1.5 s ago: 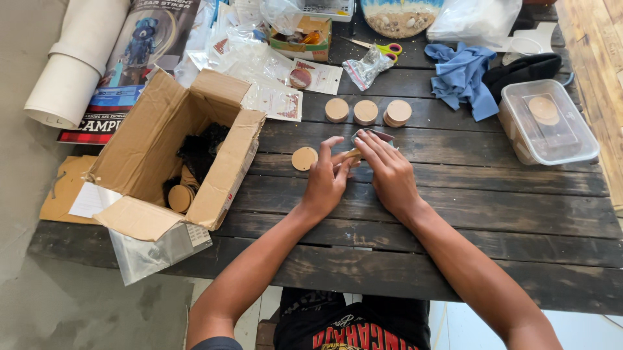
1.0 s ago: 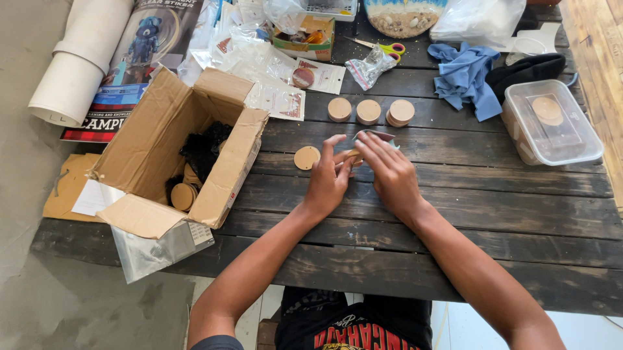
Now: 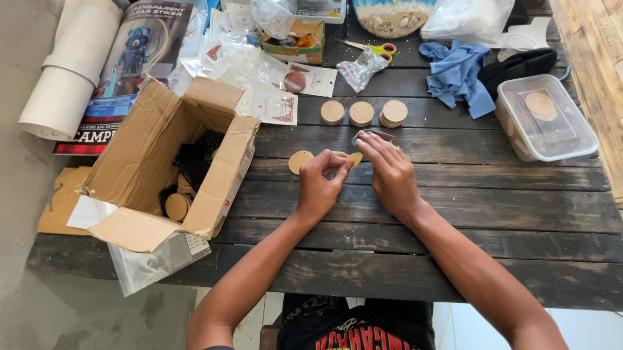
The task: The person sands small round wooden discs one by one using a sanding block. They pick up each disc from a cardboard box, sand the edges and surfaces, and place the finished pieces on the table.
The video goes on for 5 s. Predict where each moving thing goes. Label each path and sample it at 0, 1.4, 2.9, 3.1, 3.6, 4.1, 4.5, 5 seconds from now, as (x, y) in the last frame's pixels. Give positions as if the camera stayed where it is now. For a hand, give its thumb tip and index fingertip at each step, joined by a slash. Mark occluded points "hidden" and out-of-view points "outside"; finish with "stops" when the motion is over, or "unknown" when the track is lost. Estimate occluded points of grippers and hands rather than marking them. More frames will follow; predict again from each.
folded sandpaper: (377, 137) (362, 149) (369, 145) (367, 144) (374, 140) (369, 144) (362, 148) (367, 143)
round wooden disc: (353, 159) hidden (339, 161) (340, 161) (346, 157) (340, 159) stops
left hand: (352, 164)/(347, 162) (347, 164)/(336, 173) (345, 161)/(337, 166) (343, 162)/(334, 166) (345, 162)/(335, 161) (343, 157)/(345, 158) (342, 164)/(336, 167) (347, 163)/(339, 168)
right hand: (375, 152)/(356, 141) (360, 170)/(338, 160) (365, 166)/(342, 151) (368, 161)/(342, 149) (375, 158)/(352, 144) (363, 164)/(340, 154) (359, 175)/(336, 164) (366, 162)/(343, 149)

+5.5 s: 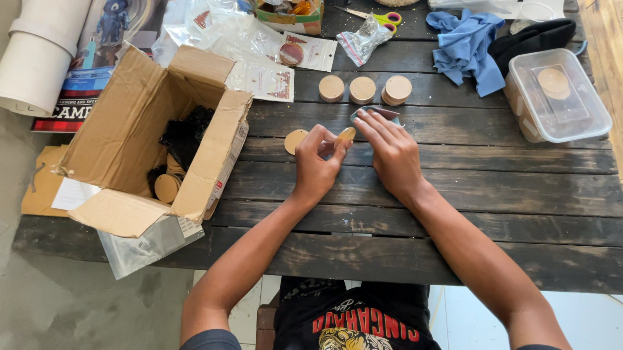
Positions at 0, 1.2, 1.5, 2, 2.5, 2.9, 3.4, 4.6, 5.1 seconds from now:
folded sandpaper: (380, 116) (361, 129) (362, 129) (364, 124) (370, 120) (361, 128) (363, 126) (369, 122) (368, 123)
right hand: (377, 132)/(355, 121) (358, 155)/(332, 146) (359, 152)/(335, 141) (362, 141)/(342, 132) (370, 136)/(350, 125) (352, 157)/(329, 149) (361, 149)/(337, 137) (369, 142)/(344, 130) (371, 144)/(342, 134)

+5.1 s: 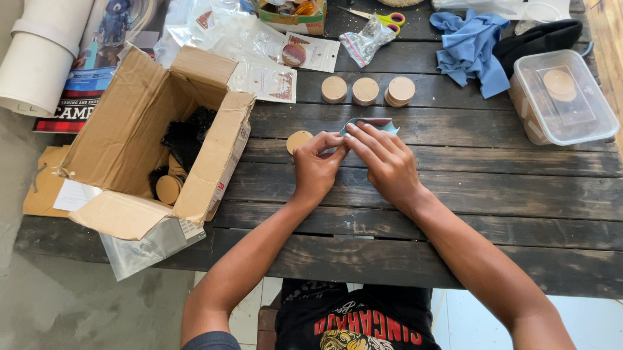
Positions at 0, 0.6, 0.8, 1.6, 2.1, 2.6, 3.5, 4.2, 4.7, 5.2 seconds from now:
folded sandpaper: (372, 125) (372, 128) (377, 123) (373, 123) (366, 126) (360, 133) (369, 124) (379, 118) (387, 115) (406, 102)
round wooden disc: (344, 143) (346, 141) (347, 141) (347, 141) (341, 143) (342, 143) (345, 142) (349, 138) (347, 137) (325, 121)
left hand: (348, 142)/(344, 142) (345, 142)/(342, 145) (351, 141)/(344, 140) (350, 140)/(344, 138) (345, 139)/(341, 142) (343, 145)/(334, 150) (349, 139)/(345, 136) (347, 141)/(338, 143) (343, 137)/(333, 135) (334, 132)/(315, 110)
right hand: (374, 146)/(345, 136) (366, 152)/(339, 140) (374, 143)/(350, 130) (373, 141)/(350, 130) (366, 148)/(340, 135) (359, 156)/(335, 147) (368, 143)/(345, 134) (377, 133)/(356, 124) (382, 130)/(362, 119) (398, 119)/(379, 105)

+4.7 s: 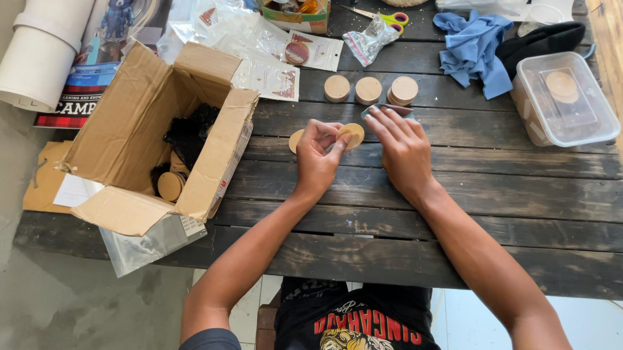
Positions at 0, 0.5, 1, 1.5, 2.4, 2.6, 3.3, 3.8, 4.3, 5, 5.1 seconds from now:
folded sandpaper: (391, 113) (410, 100) (395, 105) stops
round wooden disc: (350, 135) (328, 119) (331, 96) (338, 83) (341, 86) (342, 85) (342, 86) (343, 86) hidden hidden hidden
left hand: (346, 135)/(336, 132) (337, 130)/(318, 107) (344, 106)/(322, 84) (348, 93)/(332, 71) (348, 100)/(347, 77) (343, 96)/(345, 78) (344, 85)/(349, 86) (342, 97)/(349, 72) (341, 95)/(348, 83) (343, 88)/(352, 83) (344, 88)/(352, 83)
right hand: (386, 128)/(366, 117) (402, 117)/(383, 103) (398, 123)/(377, 111) (396, 124)/(377, 113) (396, 124)/(376, 114) (395, 123)/(376, 115) (395, 124)/(376, 115) (397, 125)/(378, 117) (396, 126)/(377, 119) stops

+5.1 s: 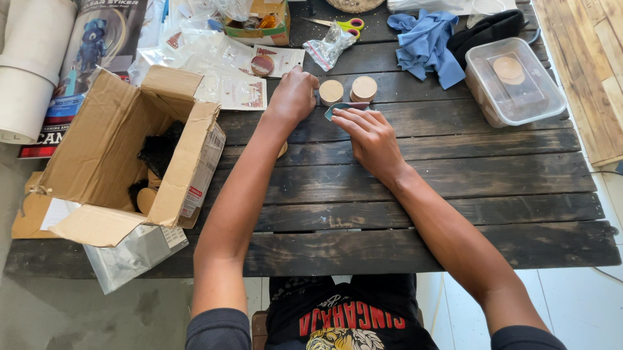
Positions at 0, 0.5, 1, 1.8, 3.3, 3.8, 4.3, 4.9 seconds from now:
folded sandpaper: (348, 107) (345, 108) (337, 114) (339, 112) (338, 117) (335, 119) (338, 119) (326, 125)
round wooden disc: (281, 148) (281, 148) (270, 149) (311, 139) (314, 142) (313, 140) (313, 141) (303, 149)
left hand: (310, 94)/(317, 89) (285, 120)/(281, 104) (276, 165)/(278, 132) (304, 133)/(318, 132) (322, 144)/(320, 148) (318, 145)/(315, 148) stops
right hand: (350, 125)/(331, 119) (351, 125)/(330, 120) (346, 130)/(325, 127) (343, 129)/(327, 121) (337, 132)/(319, 126) (334, 135)/(315, 127) (336, 133)/(318, 124) (324, 143)/(304, 135)

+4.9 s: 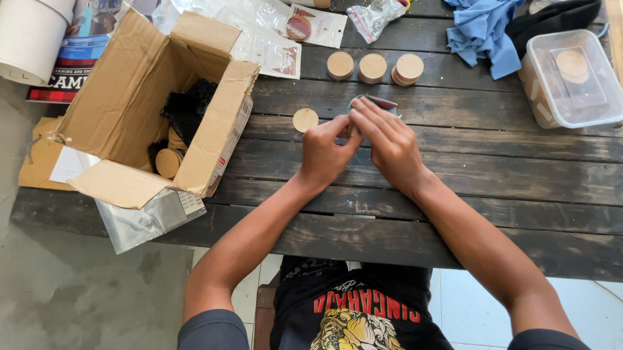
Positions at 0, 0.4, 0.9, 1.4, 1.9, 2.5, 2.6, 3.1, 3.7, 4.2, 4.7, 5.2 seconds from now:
round wooden disc: (349, 127) (348, 127) (355, 119) (356, 116) (354, 118) (350, 121) (357, 118) (360, 117) (349, 122) stops
left hand: (358, 124)/(354, 133) (357, 124)/(355, 128) (358, 121)/(360, 118) (358, 121)/(360, 116) (356, 121)/(358, 118) (354, 120)/(350, 131) (358, 120)/(359, 118) (361, 120)/(365, 118) (355, 117)/(358, 125) (352, 120)/(348, 129) (352, 124)/(344, 135) (357, 124)/(348, 138)
right hand: (370, 124)/(350, 112) (369, 126)/(350, 115) (378, 116)/(361, 102) (378, 116)/(362, 102) (375, 120)/(356, 106) (373, 124)/(350, 112) (377, 118)/(358, 103) (379, 118)/(360, 102) (372, 123)/(350, 110) (370, 131)/(346, 118) (373, 129)/(348, 117) (373, 122)/(352, 109)

